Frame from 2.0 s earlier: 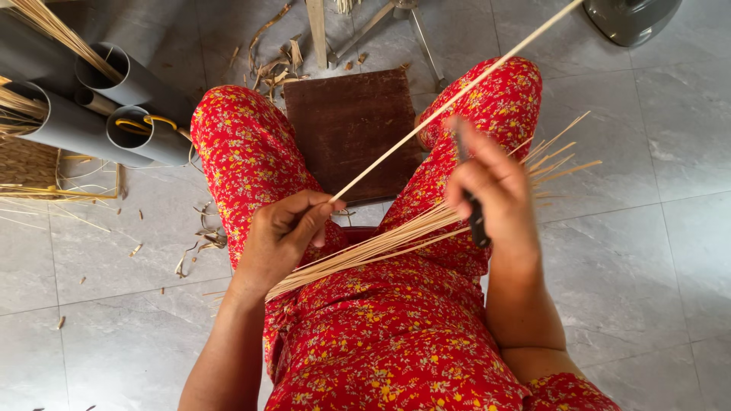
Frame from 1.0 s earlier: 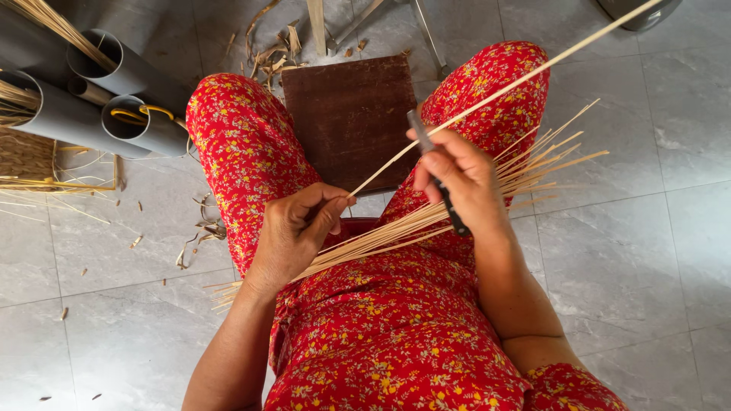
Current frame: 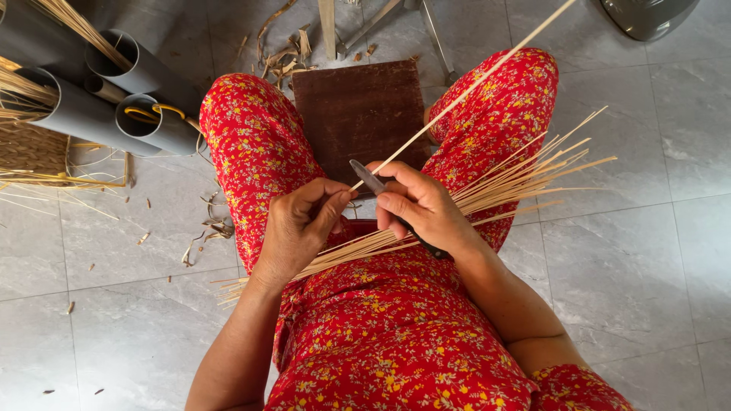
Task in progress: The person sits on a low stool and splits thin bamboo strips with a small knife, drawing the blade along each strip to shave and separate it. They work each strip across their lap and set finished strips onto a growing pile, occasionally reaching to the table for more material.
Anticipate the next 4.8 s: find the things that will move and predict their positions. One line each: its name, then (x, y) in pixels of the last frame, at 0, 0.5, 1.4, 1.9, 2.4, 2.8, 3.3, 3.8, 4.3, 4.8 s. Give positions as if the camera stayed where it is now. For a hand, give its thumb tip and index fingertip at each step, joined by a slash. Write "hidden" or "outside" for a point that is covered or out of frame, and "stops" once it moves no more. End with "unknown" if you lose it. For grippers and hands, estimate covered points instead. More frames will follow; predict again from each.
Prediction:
small black-handled knife: (397, 209) (477, 160) (393, 203) (460, 158) (400, 194) (459, 158) (390, 204) (467, 155) (407, 189) (474, 152)
long thin bamboo strip: (452, 102) (513, 95) (477, 96) (483, 98) (457, 101) (503, 84) (458, 91) (498, 91) (463, 103) (488, 97)
left hand: (346, 196)/(350, 196) (338, 205)/(342, 206) (342, 199)/(343, 202) (330, 209)/(332, 213) (328, 206)/(330, 210) (319, 210)/(321, 213) (322, 205)/(326, 209) (314, 210)/(317, 214) (316, 206)/(320, 210) (323, 208)/(329, 211)
right hand: (384, 196)/(369, 172) (472, 136)/(465, 110) (378, 190)/(360, 176) (454, 135)/(441, 112) (385, 180)/(367, 165) (449, 135)/(435, 116) (373, 192)/(354, 172) (458, 132)/(449, 105) (392, 174)/(375, 154) (468, 130)/(458, 99)

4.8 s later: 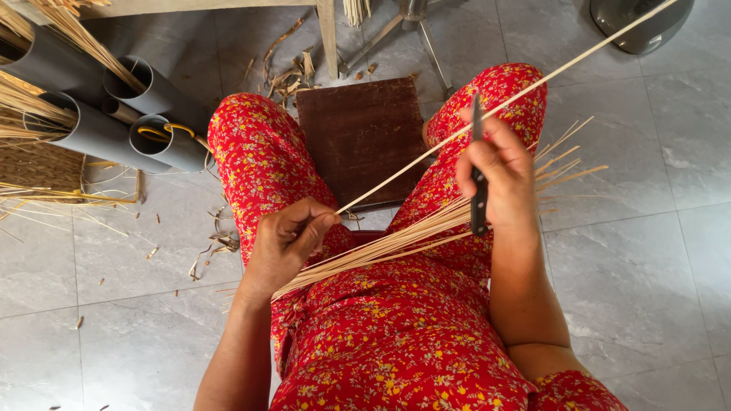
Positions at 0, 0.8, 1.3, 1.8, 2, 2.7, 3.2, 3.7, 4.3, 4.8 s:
small black-handled knife: (479, 167) (432, 186) (401, 208) (456, 174) (442, 181) (408, 195) (486, 161) (504, 163) (399, 212) (452, 179)
long thin bamboo strip: (491, 113) (494, 105) (486, 108) (490, 115) (477, 119) (449, 119) (421, 152) (362, 135) (410, 160) (400, 165)
left hand: (330, 219)/(335, 222) (331, 219)/(335, 220) (322, 217)/(326, 220) (292, 213)/(293, 214) (288, 206)/(279, 190) (332, 205)/(335, 205) (308, 214)/(309, 213) (283, 205)/(287, 202) (330, 215)/(330, 213) (326, 216)/(327, 217)
right hand: (473, 145)/(462, 115) (422, 170)/(407, 155) (388, 196)/(371, 177) (448, 152)/(437, 127) (435, 159)/(421, 137) (395, 178)/(380, 156) (486, 136)/(482, 110) (522, 131)/(501, 105) (385, 193)/(365, 178) (446, 154)/(430, 137)

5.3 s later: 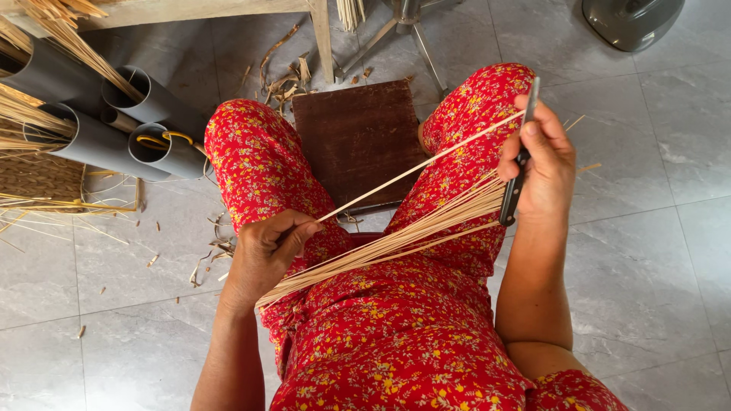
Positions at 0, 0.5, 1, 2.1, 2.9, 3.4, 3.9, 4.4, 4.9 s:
small black-handled knife: (521, 154) (405, 212) (490, 160) (415, 196) (466, 167) (506, 158) (400, 205) (512, 147) (399, 211)
long thin bamboo strip: (391, 182) (410, 162) (393, 177) (395, 164) (392, 170) (368, 139) (433, 131) (401, 171) (452, 133)
left hand: (314, 227)/(315, 226) (332, 220)/(332, 224) (329, 222)/(327, 219) (334, 206)/(332, 194) (325, 219)/(329, 218) (307, 206)/(312, 207) (345, 205)/(349, 203) (327, 217)/(333, 215) (348, 209)/(352, 207)
right hand: (531, 124)/(526, 101) (391, 195)/(374, 172) (488, 134)/(476, 117) (403, 176)/(383, 160) (460, 144)/(447, 122) (512, 130)/(498, 101) (387, 189)/(369, 169) (517, 119)/(508, 94) (383, 196)/(362, 176)

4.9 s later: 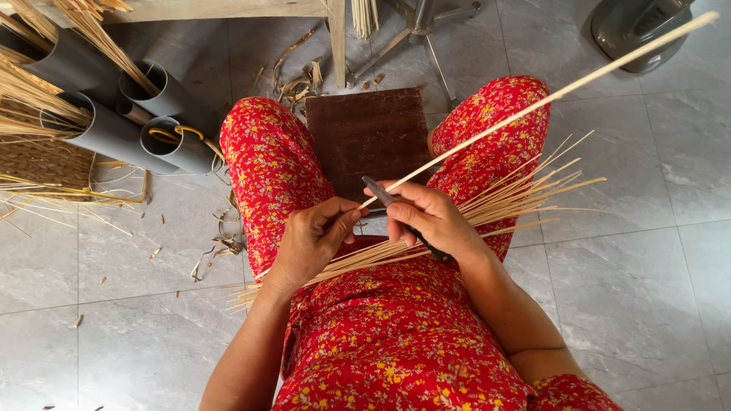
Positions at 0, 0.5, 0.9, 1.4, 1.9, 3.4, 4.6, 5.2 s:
small black-handled knife: (407, 219) (420, 206) (418, 215) (413, 216) (405, 223) (434, 206) (479, 181) (508, 169)
long thin bamboo strip: (463, 146) (479, 122) (510, 133) (488, 121) (509, 114) (437, 118) (462, 115) (489, 137)
left hand: (357, 215)/(360, 212) (350, 217)/(356, 217) (349, 216)/(354, 217) (349, 216)/(354, 216) (352, 212)/(355, 212) (339, 204)/(342, 202) (335, 208)/(338, 206) (321, 221)/(327, 218)
right hand: (391, 204)/(372, 183) (406, 190)/(388, 175) (409, 197)/(391, 177) (399, 201)/(381, 185) (393, 209)/(376, 188) (425, 192)/(439, 133) (480, 158)/(506, 105) (510, 143)/(505, 122)

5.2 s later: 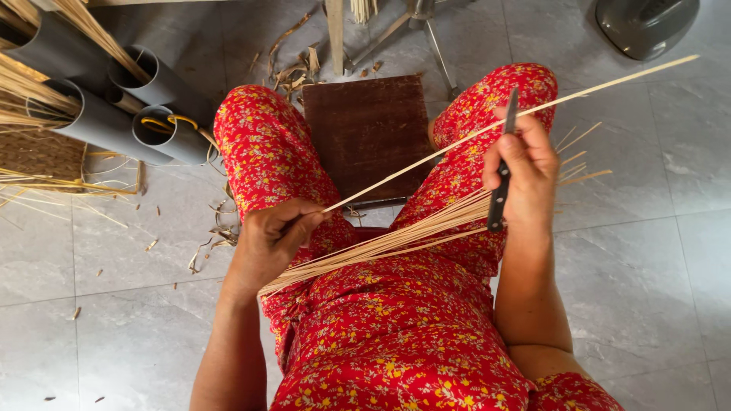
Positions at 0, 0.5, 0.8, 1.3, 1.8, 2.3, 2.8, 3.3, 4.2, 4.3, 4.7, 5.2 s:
small black-handled knife: (504, 161) (587, 155) (474, 190) (418, 200) (477, 171) (462, 200) (448, 183) (527, 161) (476, 172) (494, 166) (493, 184) (443, 175)
long thin bamboo strip: (484, 129) (402, 111) (453, 114) (445, 134) (408, 163) (413, 118) (432, 146) (397, 178) (405, 165) (398, 170) (350, 138) (395, 165)
left hand: (317, 217)/(323, 214) (270, 212)/(276, 209) (308, 205)/(313, 204) (344, 211)/(342, 190) (341, 205)/(339, 198) (333, 205)/(346, 208) (333, 220)/(347, 231) (299, 229)/(314, 234) (306, 224)/(319, 227) (299, 225)/(312, 226) (279, 214)/(292, 211) (302, 217)/(316, 218)
right hand: (506, 135)/(501, 113) (610, 122)/(615, 102) (469, 170)/(460, 130) (405, 181)/(387, 165) (477, 145)/(467, 122) (457, 181)/(441, 143) (439, 163)/(428, 139) (532, 133)/(534, 106) (471, 148)/(459, 125) (493, 142)/(483, 119) (489, 159)/(479, 126) (435, 156)/(418, 149)

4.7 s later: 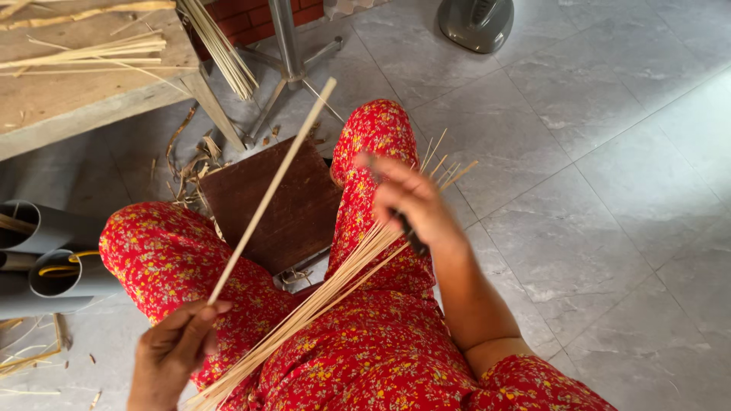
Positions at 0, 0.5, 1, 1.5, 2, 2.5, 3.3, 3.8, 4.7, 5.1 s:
small black-handled knife: (395, 207) (353, 215) (418, 166) (308, 274) (323, 237) (347, 208) (328, 236) (397, 175) (372, 181) (397, 210)
long thin bamboo strip: (258, 212) (309, 221) (206, 187) (128, 267) (240, 240) (284, 232) (296, 221) (291, 236) (170, 118) (87, 121)
left hand: (209, 315)/(224, 306) (237, 308)/(253, 301) (175, 307)/(190, 297) (104, 281)/(101, 278) (252, 269)/(252, 253) (255, 278)/(263, 277) (263, 272)/(268, 261) (236, 295)/(243, 286) (144, 157)/(141, 149) (101, 110)/(101, 112)
right hand: (382, 187)/(363, 162) (337, 201)/(320, 200) (411, 140)/(394, 127) (292, 272)/(257, 255) (302, 225)/(277, 212) (330, 191)/(310, 183) (307, 226)/(287, 217) (386, 151)/(373, 147) (359, 161)/(342, 157) (383, 198)/(369, 197)

